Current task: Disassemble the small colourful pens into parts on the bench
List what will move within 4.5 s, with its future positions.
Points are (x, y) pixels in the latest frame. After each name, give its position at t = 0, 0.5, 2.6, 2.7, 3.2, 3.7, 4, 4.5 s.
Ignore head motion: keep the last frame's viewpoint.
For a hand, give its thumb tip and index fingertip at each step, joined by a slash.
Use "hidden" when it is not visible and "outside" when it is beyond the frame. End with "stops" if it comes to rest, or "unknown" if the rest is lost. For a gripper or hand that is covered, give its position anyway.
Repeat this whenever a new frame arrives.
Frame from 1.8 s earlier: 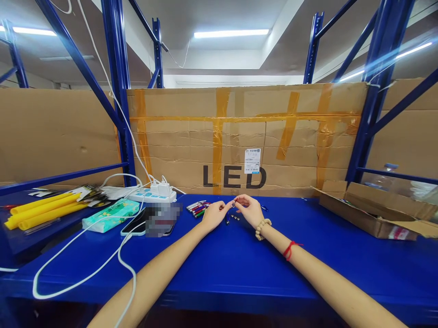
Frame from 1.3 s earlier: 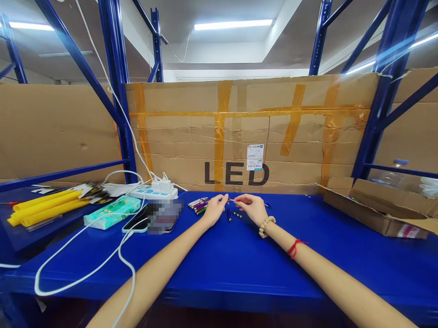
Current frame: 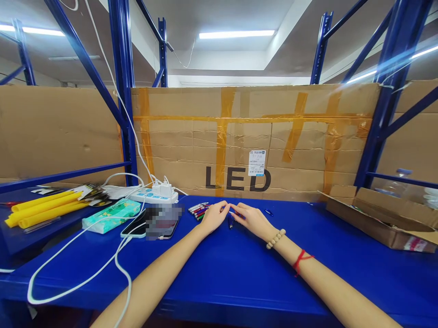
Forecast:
red pen barrel: (226, 207) (227, 209) (231, 209) (230, 209) (232, 210) stops
red pen cap: (233, 207) (235, 212) (269, 211) stops
left hand: (230, 205)/(229, 213) (232, 207)/(229, 215) (232, 209)/(228, 210) (232, 210)/(228, 210) (234, 213)/(230, 209) (236, 214)/(232, 212) stops
right hand: (234, 214)/(229, 209) (235, 216)/(234, 218) (267, 210)/(264, 213) (266, 211)/(264, 212) (238, 204)/(237, 213) (238, 205)/(240, 218) (237, 209)/(239, 219) (237, 210)/(239, 220)

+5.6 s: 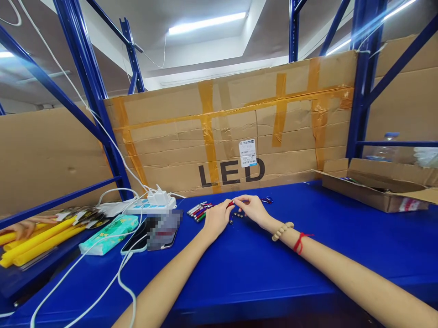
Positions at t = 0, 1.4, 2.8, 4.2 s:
red pen barrel: (231, 204) (221, 204) (232, 212) hidden
left hand: (233, 205)/(233, 204) (226, 203)/(230, 203) (236, 212)/(237, 213) (226, 211)/(224, 207)
right hand: (234, 200)/(232, 202) (242, 205)/(241, 207) (245, 204)/(242, 203) (239, 206)/(236, 207)

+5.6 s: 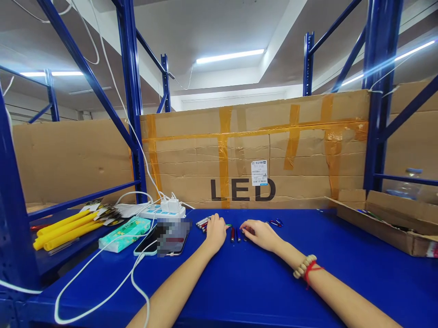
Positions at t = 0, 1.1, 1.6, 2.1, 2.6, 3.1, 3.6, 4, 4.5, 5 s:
green pen: hidden (238, 219) (243, 226) (238, 220) (239, 221) (240, 221) (238, 221) (234, 221) stops
left hand: (226, 225)/(224, 225) (234, 215)/(232, 216) (247, 229)/(242, 226) (240, 219)/(236, 217) (238, 220)/(239, 217) (238, 223)/(241, 219) (238, 224)/(239, 218) (235, 220)/(232, 214) (235, 220)/(232, 227) (236, 221)/(232, 228)
right hand: (245, 230)/(241, 231) (243, 225)/(239, 218) (246, 227)/(240, 228) (243, 226)/(239, 223) (240, 227)/(237, 223) (242, 228)/(238, 226) (242, 227)/(237, 222) (245, 226)/(233, 215) stops

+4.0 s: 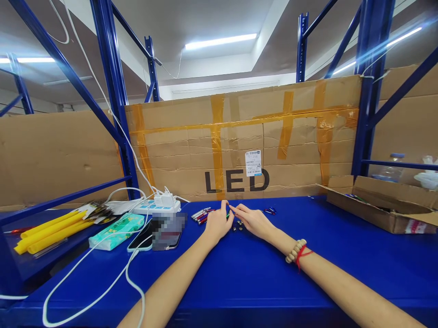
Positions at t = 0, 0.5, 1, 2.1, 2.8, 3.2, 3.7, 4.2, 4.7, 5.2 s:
left hand: (230, 211)/(227, 205) (230, 211)/(227, 218) stops

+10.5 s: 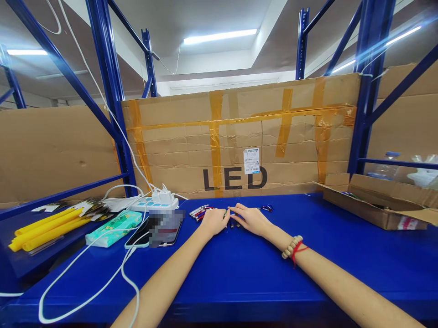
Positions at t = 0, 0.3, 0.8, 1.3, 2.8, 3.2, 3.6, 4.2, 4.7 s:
right hand: (233, 216)/(228, 208) (233, 216)/(228, 209) (233, 216)/(228, 209) (233, 216)/(228, 209) (233, 217)/(229, 208) (232, 219)/(231, 216) (233, 217)/(233, 218) (234, 211)/(232, 210) (239, 205)/(236, 203)

